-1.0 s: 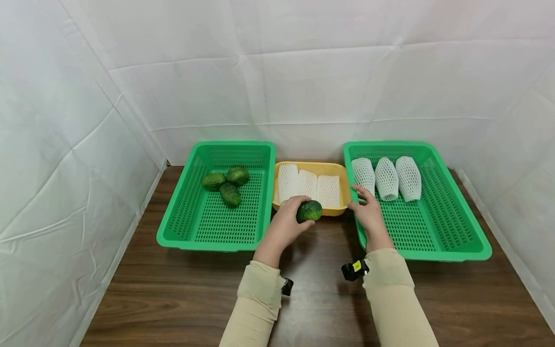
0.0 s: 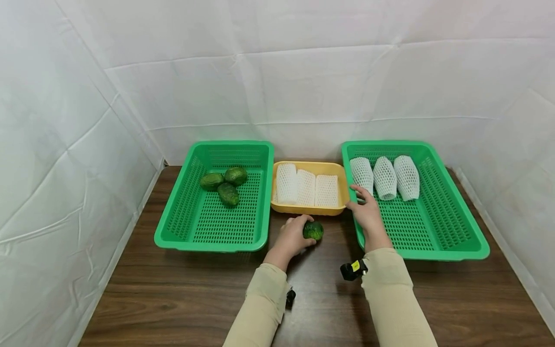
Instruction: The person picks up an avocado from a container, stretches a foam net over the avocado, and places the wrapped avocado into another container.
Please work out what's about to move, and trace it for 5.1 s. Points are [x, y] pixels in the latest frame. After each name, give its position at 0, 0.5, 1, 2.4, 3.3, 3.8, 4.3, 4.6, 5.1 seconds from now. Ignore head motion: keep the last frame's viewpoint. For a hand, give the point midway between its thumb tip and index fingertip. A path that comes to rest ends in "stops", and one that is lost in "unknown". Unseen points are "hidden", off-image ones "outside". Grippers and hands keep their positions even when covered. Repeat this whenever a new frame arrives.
green avocado: [312, 230] [312, 231] [309, 229] [309, 229] [309, 229] [309, 229] [308, 228] [306, 227] [317, 179]
white foam net sleeve: [286, 183] [286, 183] [286, 183] [288, 183] [283, 202] [288, 201] [280, 197] stops
left hand: [316, 227] [316, 228] [316, 225] [278, 203] stops
right hand: [351, 192] [351, 192] [351, 192] [297, 185] [294, 196] [298, 195] [305, 217] [303, 223] [316, 175]

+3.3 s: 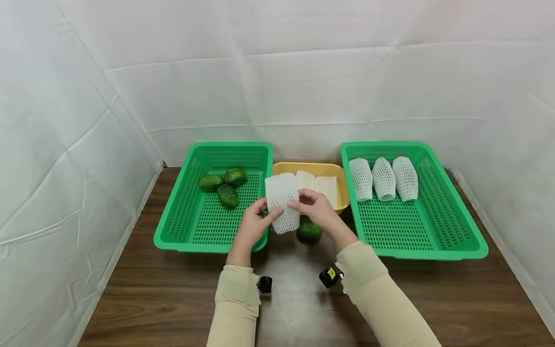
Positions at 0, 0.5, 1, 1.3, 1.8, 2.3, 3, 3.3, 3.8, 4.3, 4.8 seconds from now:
green avocado: [310, 230] [310, 230] [307, 229] [306, 228] [317, 179] [303, 175] [288, 184] [286, 186] [285, 189] [283, 193] [278, 197]
right hand: [294, 197] [298, 196] [305, 218] [303, 224] [316, 175] [311, 170] [294, 182] [289, 183] [285, 185] [283, 187] [283, 191]

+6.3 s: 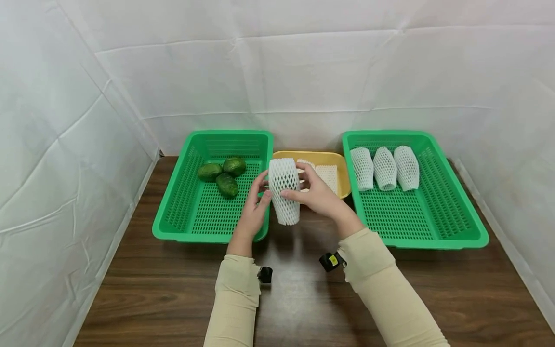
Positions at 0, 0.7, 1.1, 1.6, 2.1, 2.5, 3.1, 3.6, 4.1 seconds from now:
green avocado: [284, 184] [352, 149] [380, 177] [370, 195] [369, 195] [369, 196] hidden hidden hidden
white foam net sleeve: [284, 190] [357, 154] [386, 176] [374, 194] [372, 194] [386, 192] stops
left hand: [273, 181] [280, 188] [280, 189] [281, 190] [281, 190] [281, 190] [280, 190] [273, 182] [232, 160]
right hand: [290, 176] [353, 144] [379, 169] [371, 187] [371, 185] [376, 180] [348, 173] [349, 184] [348, 185]

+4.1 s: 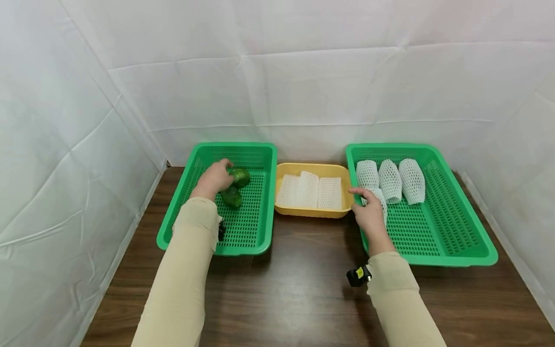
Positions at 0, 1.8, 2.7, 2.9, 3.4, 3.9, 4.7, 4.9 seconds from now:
green avocado: [231, 197] hidden [256, 170] [261, 178] [278, 195] [290, 201] [310, 213] [313, 217]

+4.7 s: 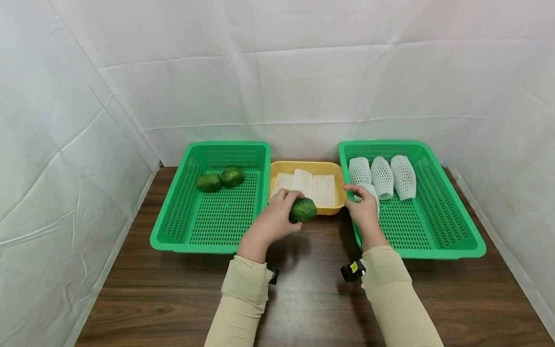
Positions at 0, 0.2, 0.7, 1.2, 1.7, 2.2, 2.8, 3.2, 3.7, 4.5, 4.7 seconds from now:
green avocado: [303, 210] [306, 214] [309, 222] [312, 231] [312, 235] [314, 235] [313, 235] [308, 238] stops
white foam net sleeve: [323, 190] [323, 190] [323, 190] [323, 190] [323, 190] [323, 190] [323, 190] [323, 190] [323, 186] [322, 172] [298, 178]
left hand: [305, 209] [308, 213] [311, 219] [313, 229] [314, 232] [315, 230] [314, 231] [315, 223] [289, 211] [286, 210] [285, 207]
right hand: [346, 193] [346, 193] [346, 194] [346, 194] [346, 194] [346, 194] [346, 194] [326, 182] [320, 194] [319, 177] [313, 183]

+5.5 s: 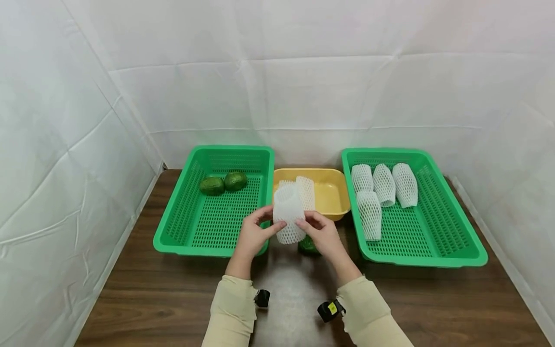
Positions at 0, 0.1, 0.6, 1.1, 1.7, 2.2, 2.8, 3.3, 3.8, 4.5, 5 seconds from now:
green avocado: [310, 245] [310, 245] [310, 245] [310, 245] [310, 240] [307, 235] [313, 192] [311, 195] [307, 198] [309, 203] [305, 204]
white foam net sleeve: [289, 214] [290, 215] [289, 213] [283, 216] [274, 212] [279, 217] [289, 220] [289, 220] [290, 224] stops
left hand: [284, 213] [284, 213] [274, 207] [286, 210] [279, 205] [287, 214] [296, 220] [295, 216] [294, 213] [305, 199] [310, 206]
right hand: [300, 216] [303, 216] [310, 213] [299, 220] [307, 232] [304, 229] [326, 185] [320, 188] [314, 193] stops

